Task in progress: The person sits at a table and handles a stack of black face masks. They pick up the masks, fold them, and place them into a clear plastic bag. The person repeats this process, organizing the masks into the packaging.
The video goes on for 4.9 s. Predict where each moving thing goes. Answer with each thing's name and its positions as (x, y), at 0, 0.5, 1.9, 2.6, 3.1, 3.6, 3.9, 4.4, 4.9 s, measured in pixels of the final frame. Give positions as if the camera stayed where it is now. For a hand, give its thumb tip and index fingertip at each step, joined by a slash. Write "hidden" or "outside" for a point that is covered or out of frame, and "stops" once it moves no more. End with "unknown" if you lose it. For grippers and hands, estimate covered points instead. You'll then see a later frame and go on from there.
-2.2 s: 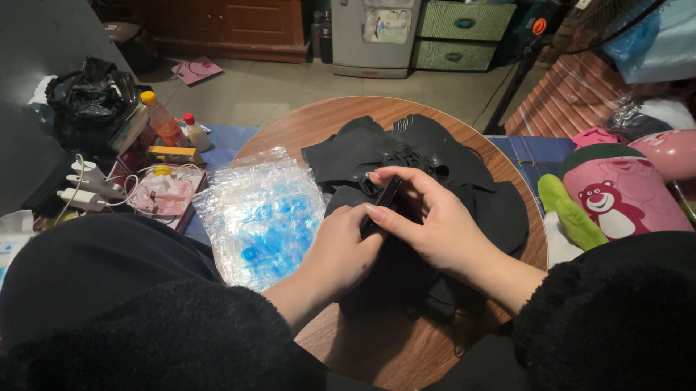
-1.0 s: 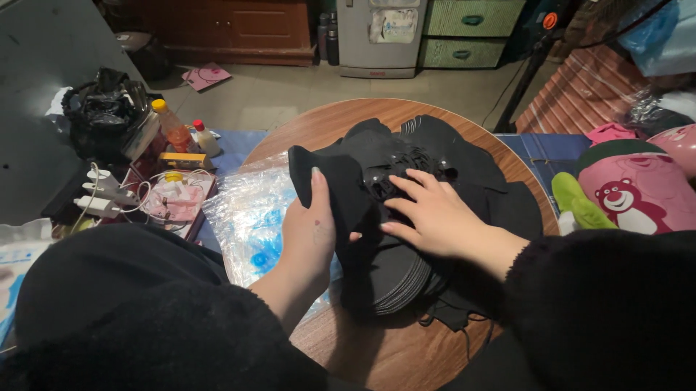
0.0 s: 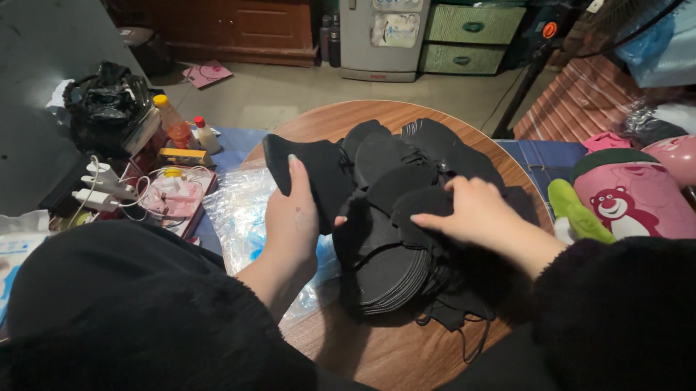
stack of black face masks: (312, 177) (333, 193) (377, 209) (382, 215) (392, 208) (393, 208) (394, 208) (394, 210) (381, 209)
black face mask: (426, 213) (429, 215) (393, 211) hidden hidden hidden hidden hidden hidden
left hand: (304, 140)/(315, 173) (316, 156)/(330, 188) (401, 176)/(404, 205) (400, 205)/(394, 221) (387, 227)/(387, 218) (385, 228)/(387, 214) (386, 228)/(387, 215) (387, 226)/(388, 217) (376, 230)/(380, 214)
right hand: (414, 218)/(450, 195) (418, 229)/(470, 185) (395, 177)/(393, 160) (382, 187)/(391, 152) (369, 204)/(379, 168) (371, 210)/(377, 172) (370, 211)/(376, 173) (371, 214)/(375, 176) (401, 185)/(411, 162)

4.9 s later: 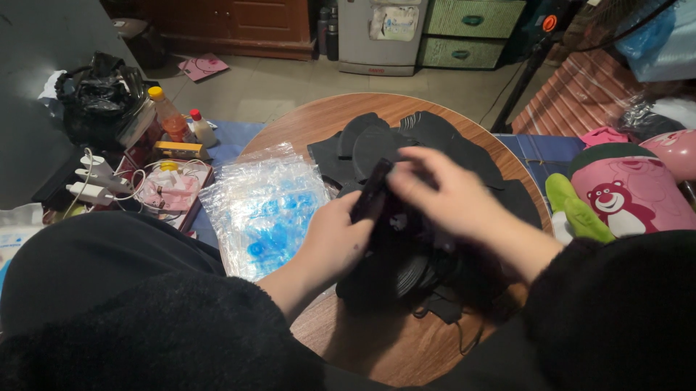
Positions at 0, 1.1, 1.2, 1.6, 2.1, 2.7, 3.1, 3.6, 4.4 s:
stack of black face masks: (377, 201) (348, 187) (347, 189) (355, 191) (375, 203) (374, 203) (378, 206) (379, 208) (351, 190)
black face mask: hidden (451, 152) (461, 133) (399, 186) (392, 204) hidden hidden hidden hidden
left hand: (372, 222)/(377, 206) (340, 159)/(352, 186) (344, 161)/(356, 189) (372, 160)/(390, 196) (400, 177)/(398, 201) (406, 194)/(402, 214) (386, 202)/(386, 224) (382, 202)/(381, 228) (337, 157)/(349, 191)
right hand: (397, 177)/(408, 154) (467, 142)/(479, 143) (495, 120)/(496, 118) (406, 162)/(408, 141) (394, 175)/(390, 157) (392, 177)/(389, 146) (371, 206)/(359, 173) (372, 200)/(357, 175) (426, 215)/(452, 182)

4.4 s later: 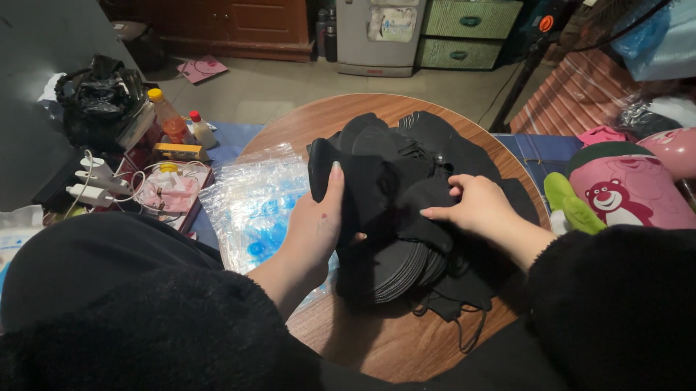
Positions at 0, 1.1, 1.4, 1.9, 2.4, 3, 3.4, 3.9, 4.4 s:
stack of black face masks: (351, 190) (352, 187) (366, 195) (380, 203) (382, 207) (391, 202) stops
black face mask: (427, 206) (406, 182) (392, 194) (395, 203) hidden hidden hidden hidden hidden
left hand: (337, 157)/(349, 191) (365, 161)/(375, 195) (390, 162)/(393, 196) (405, 179)/(401, 204) (406, 193)/(398, 218) (383, 228)/(379, 210) stops
right hand: (425, 215)/(451, 182) (422, 154)/(429, 138) (399, 169)/(400, 147) (398, 180)/(391, 162) (398, 182)/(391, 166) (371, 193)/(381, 164) (371, 197)/(376, 167) stops

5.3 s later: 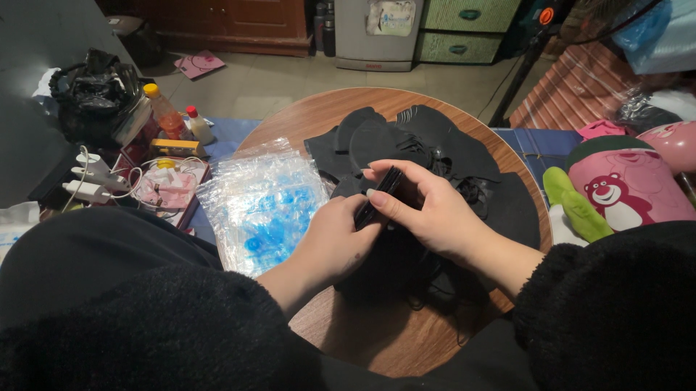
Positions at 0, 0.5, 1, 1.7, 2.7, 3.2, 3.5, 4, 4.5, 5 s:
stack of black face masks: (388, 200) (388, 199) (387, 199) (379, 202) (363, 192) (360, 192) (354, 190) (361, 190) (378, 200) (369, 198)
black face mask: hidden hidden hidden hidden (425, 197) (429, 195) (460, 122) (388, 192) (390, 202) hidden
left hand: (381, 222)/(373, 210) (378, 223)/(373, 213) (380, 227)/(373, 217) (381, 218)/(375, 221) (355, 162)/(365, 196) (353, 157)/(359, 189) (353, 146)/(364, 183) (381, 155)/(388, 188) (407, 186)/(398, 201) (403, 197)/(396, 216)
right hand: (370, 195)/(371, 164) (371, 195)/(371, 165) (370, 198)/(371, 165) (381, 183)/(377, 161) (425, 202)/(440, 173) (430, 180)/(448, 171) (479, 105)/(488, 104) (393, 165)/(390, 139) (395, 169)/(381, 153) (380, 178)/(373, 138)

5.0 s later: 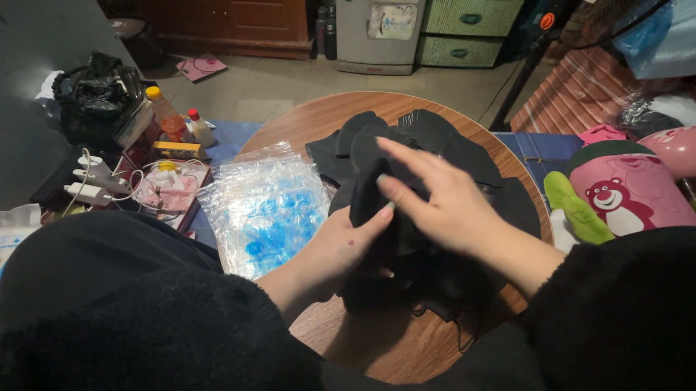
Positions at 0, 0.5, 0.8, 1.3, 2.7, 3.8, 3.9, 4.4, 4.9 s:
stack of black face masks: (373, 203) (379, 209) (379, 209) (380, 206) (402, 193) (388, 205) (391, 202) (394, 219) (407, 211)
clear plastic bag with blue print: (269, 218) (269, 218) (269, 218) (269, 218) (281, 228) (333, 156) (341, 174) (337, 194) (367, 186)
left hand: (408, 202)/(400, 221) (391, 209)/(385, 231) (387, 208)/(382, 226) (379, 202)/(375, 226) (264, 190)/(239, 212) (297, 142)/(314, 156) (324, 158)/(327, 160) (320, 170)/(307, 137) (297, 148)/(326, 157)
right hand: (384, 184)/(377, 143) (371, 203)/(358, 182) (373, 201)/(359, 179) (383, 196)/(378, 143) (409, 174)/(405, 176) (398, 171)/(397, 193) (403, 171)/(402, 192) (391, 195)/(391, 205) (402, 190)/(402, 193)

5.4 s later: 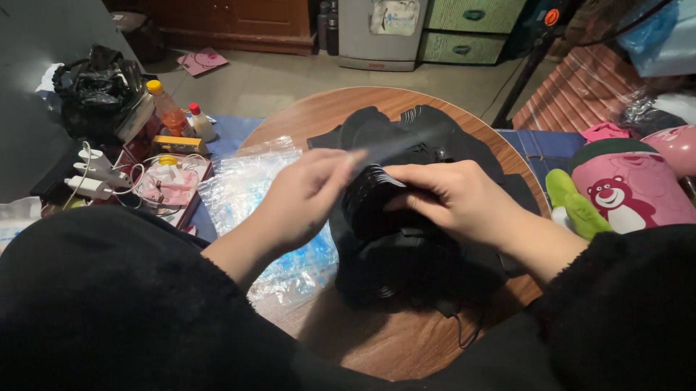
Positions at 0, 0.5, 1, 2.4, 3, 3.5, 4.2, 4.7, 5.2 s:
stack of black face masks: (383, 204) (388, 207) (399, 196) (406, 206) (401, 210) (381, 176) (403, 180) (399, 201) (369, 162)
clear plastic bag with blue print: (391, 147) (404, 162) (380, 153) (406, 189) (412, 201) (384, 171) (405, 167) (396, 194) (371, 162)
left hand: (351, 164)/(366, 155) (359, 168)/(381, 156) (368, 174)/(386, 131) (438, 254)/(454, 215) (366, 170)/(368, 197) (330, 153)/(343, 169) (349, 162)/(360, 180) (396, 200)/(386, 208) (365, 155)/(368, 172)
right hand: (400, 197)/(380, 177) (395, 198)/(380, 175) (408, 150)/(404, 165) (406, 182)/(414, 183) (398, 195)/(402, 182) (453, 128)/(434, 158) (433, 152)/(431, 148) (444, 143)/(439, 153) (395, 167)/(389, 175)

